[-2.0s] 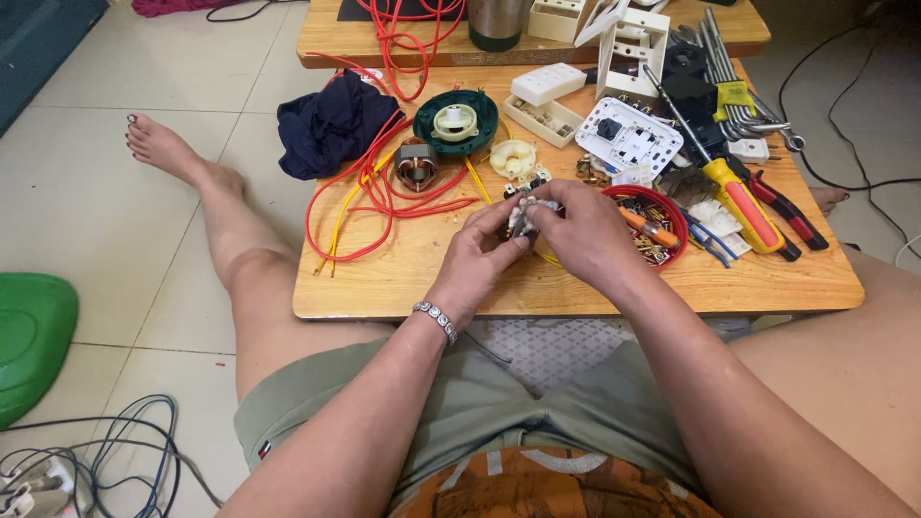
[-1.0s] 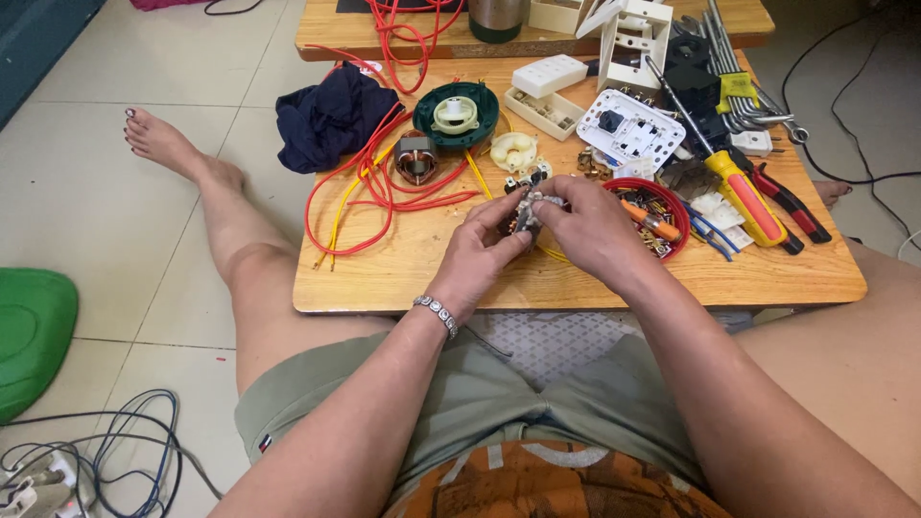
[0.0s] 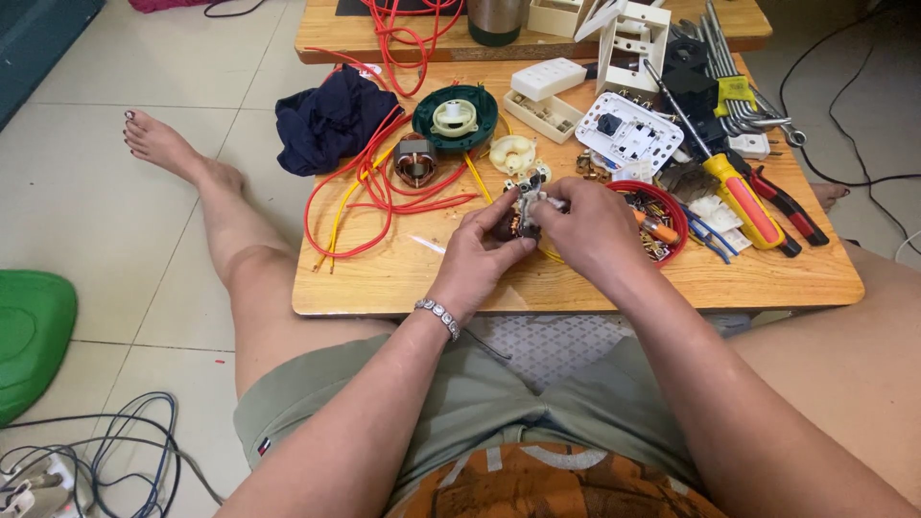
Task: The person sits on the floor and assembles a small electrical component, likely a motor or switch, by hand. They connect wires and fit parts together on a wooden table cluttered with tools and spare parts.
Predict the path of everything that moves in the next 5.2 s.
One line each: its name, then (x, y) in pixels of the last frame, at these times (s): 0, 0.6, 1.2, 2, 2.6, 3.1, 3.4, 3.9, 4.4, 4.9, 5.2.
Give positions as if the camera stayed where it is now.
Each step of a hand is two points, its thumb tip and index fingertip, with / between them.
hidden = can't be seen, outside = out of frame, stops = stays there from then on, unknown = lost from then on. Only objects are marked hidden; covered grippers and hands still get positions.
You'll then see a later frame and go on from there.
motor rotor with metal bracket: (522, 216) (504, 218) (505, 208) (498, 208) (497, 213) (498, 218) (503, 216) (512, 218) (514, 216) (528, 222) (524, 209)
crumpled dirty white tissue: (547, 203) (527, 203) (541, 196) (526, 211) (525, 190) (519, 201) (542, 181) (524, 183) (541, 182) (549, 178) (556, 173)
left hand: (536, 247)/(514, 190) (540, 242)/(506, 182) (515, 234)/(484, 169) (511, 228)/(486, 169) (475, 193)/(488, 186) (479, 196)/(492, 194) (480, 195)/(494, 198) (529, 231)/(516, 199) (527, 230)/(512, 197) (557, 253)/(519, 211) (535, 234)/(514, 199)
right hand: (545, 209)/(545, 202) (520, 210)/(519, 196) (533, 199)/(534, 194) (519, 219)/(520, 211) (524, 195)/(528, 177) (518, 208)/(517, 193) (535, 189)/(537, 182) (519, 195)/(515, 178) (536, 188)/(542, 179) (536, 182)/(553, 184) (538, 175)/(549, 175)

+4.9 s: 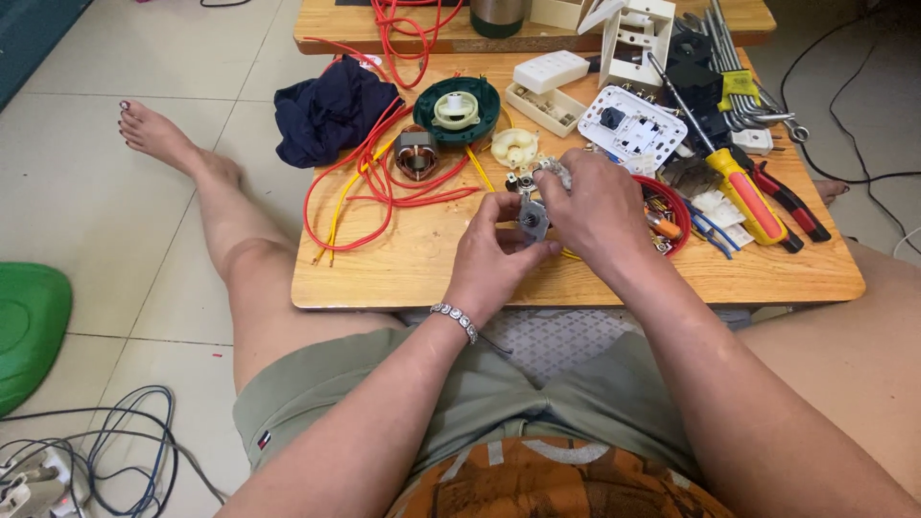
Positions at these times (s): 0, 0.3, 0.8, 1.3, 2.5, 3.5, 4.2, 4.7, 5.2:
motor rotor with metal bracket: (532, 217) (529, 205) (495, 192) (484, 197) (493, 206) (497, 204) (501, 207) stops
crumpled dirty white tissue: (554, 173) (562, 167) (547, 194) (501, 217) (521, 202) (527, 196) (525, 191) (519, 189) (523, 184)
left hand: (561, 248)/(523, 206) (540, 230)/(519, 194) (488, 207)/(476, 171) (476, 210)/(486, 193) (473, 201)/(490, 197) (480, 197)/(495, 193) (483, 199)/(496, 195) stops
right hand: (542, 177)/(558, 179) (544, 170)/(554, 170) (549, 189)/(541, 187) (504, 216)/(506, 199) (513, 206)/(499, 184) (518, 198)/(502, 179) (520, 200)/(505, 182) (526, 200)/(508, 177) (523, 192)/(518, 181)

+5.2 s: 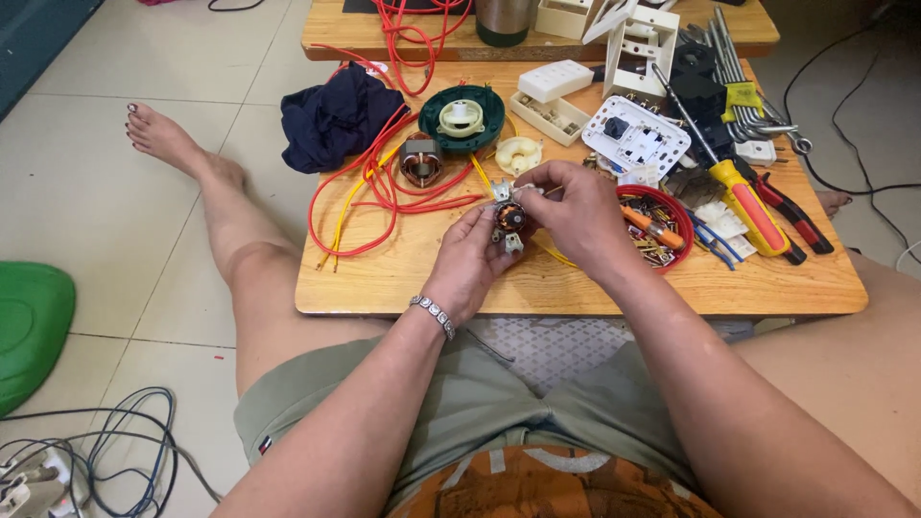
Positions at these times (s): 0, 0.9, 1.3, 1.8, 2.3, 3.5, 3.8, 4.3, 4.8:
motor rotor with metal bracket: (508, 217) (506, 220) (503, 217) (502, 222) (532, 218) (485, 212) (485, 211) stops
crumpled dirty white tissue: (524, 191) (526, 203) (531, 214) (527, 216) hidden (528, 222) (526, 221) (507, 220) (515, 209)
left hand: (489, 208)/(503, 203) (485, 206)/(498, 201) (480, 206)/(493, 200) (482, 206)/(494, 198) (526, 211)/(520, 196) (444, 187)/(488, 186) (457, 196)/(487, 183) (471, 195)/(488, 196) (471, 194)/(489, 198)
right hand: (525, 199)/(519, 188) (527, 209)/(522, 202) (520, 222)/(516, 207) (520, 221)/(513, 209) (549, 214)/(541, 207) (531, 212)/(533, 200) (525, 211)/(527, 203) (512, 213)/(514, 204) (514, 216)/(513, 205)

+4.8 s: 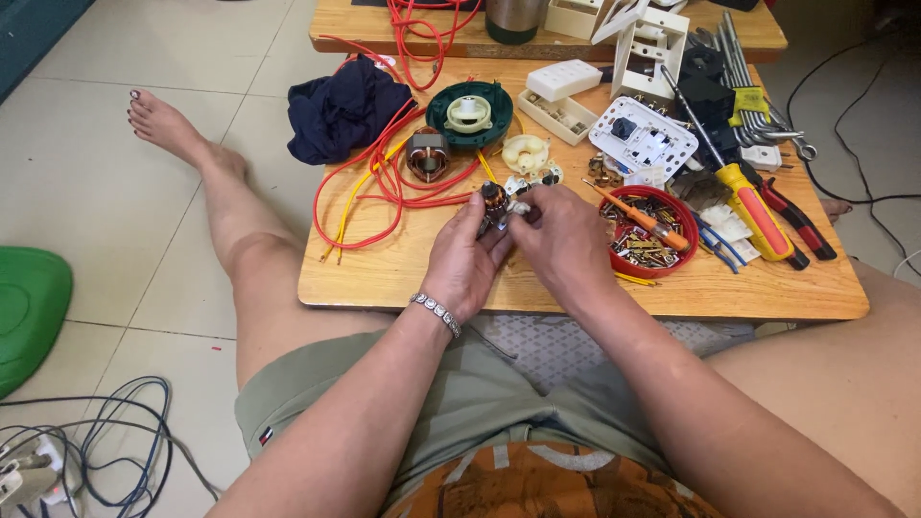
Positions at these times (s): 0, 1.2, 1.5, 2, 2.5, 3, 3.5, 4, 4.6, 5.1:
motor rotor with metal bracket: (494, 204) (491, 205) (492, 205) (495, 206) (495, 206) (516, 216) (508, 210) (511, 205) (523, 212) (515, 206)
crumpled dirty white tissue: (520, 209) (507, 221) (522, 208) (515, 219) (506, 224) (548, 180) (563, 184) (550, 199) stops
left hand: (476, 192)/(494, 197) (461, 190)/(488, 192) (463, 194)/(490, 191) (462, 194)/(492, 187) (461, 192)/(488, 181) (497, 210)/(501, 187) (483, 205)/(488, 188) (490, 193)/(492, 192) (523, 210)/(514, 192) (498, 192)/(499, 189)
right hand: (519, 216)/(518, 205) (499, 234)/(508, 224) (516, 217)/(521, 207) (512, 228)/(516, 218) (502, 237)/(508, 226) (544, 195)/(544, 170) (559, 197)/(561, 178) (548, 210)/(549, 197) (554, 220)/(551, 205) (554, 216)/(551, 199)

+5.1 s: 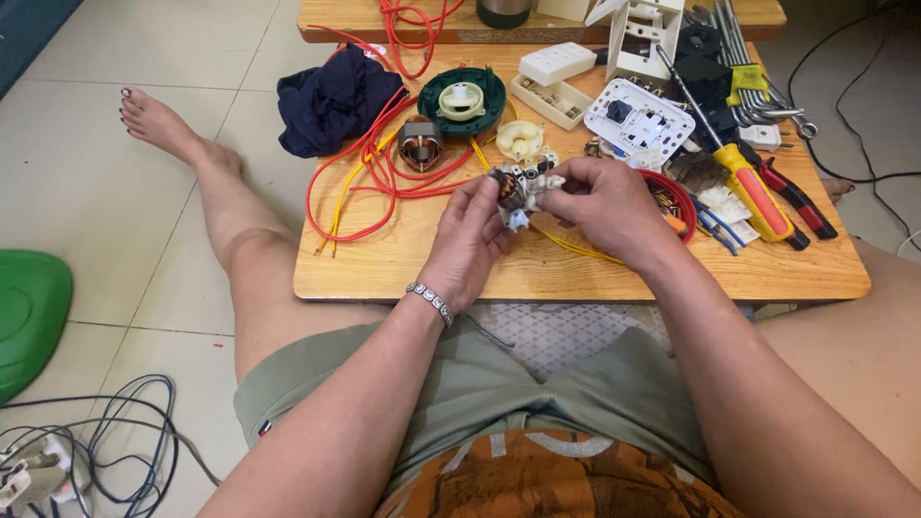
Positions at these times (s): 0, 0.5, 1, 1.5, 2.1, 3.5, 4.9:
motor rotor with metal bracket: (511, 194) (498, 205) (511, 211) (520, 215) (525, 218) (498, 213) (496, 206)
crumpled dirty white tissue: (544, 187) (564, 160) (543, 181) (544, 181) (579, 163) (497, 177) (530, 175)
left hand: (492, 180)/(494, 177) (525, 204)/(516, 186) (538, 228)/(517, 199) (546, 237)/(525, 208) (548, 239)/(530, 207) (489, 178)/(504, 201) (479, 174)/(506, 186)
right hand: (551, 203)/(548, 186) (559, 171)/(565, 155) (544, 193)/(543, 173) (540, 200)/(542, 179) (565, 177)/(575, 157) (502, 181)/(508, 173) (540, 181)/(537, 169)

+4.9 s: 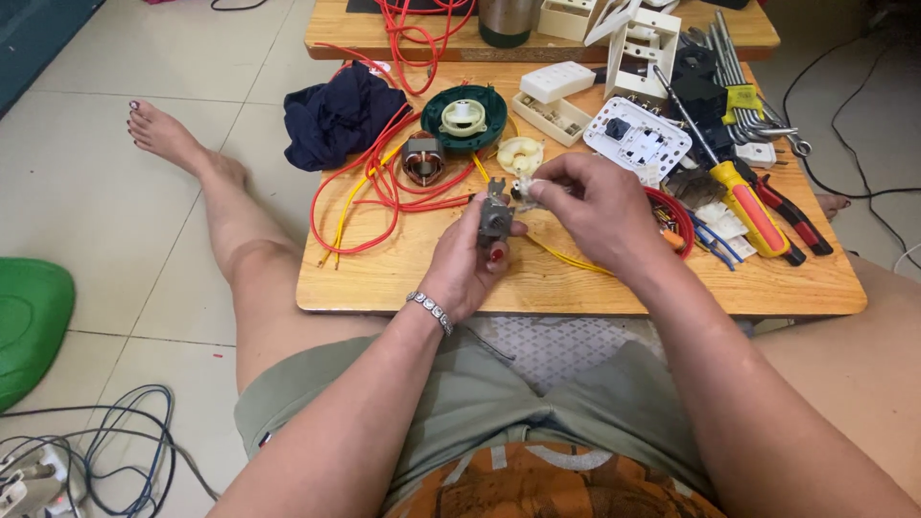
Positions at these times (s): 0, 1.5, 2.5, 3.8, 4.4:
crumpled dirty white tissue: (528, 189) (532, 196) (512, 210) (521, 208) (544, 210)
left hand: (479, 187)/(504, 199) (503, 194)/(519, 217) (496, 195)/(501, 212) (506, 198)/(509, 215) (505, 200)/(512, 218)
right hand: (538, 195)/(535, 183) (538, 165)/(533, 162) (518, 213)/(509, 199) (519, 206)/(526, 199) (539, 211)/(544, 201)

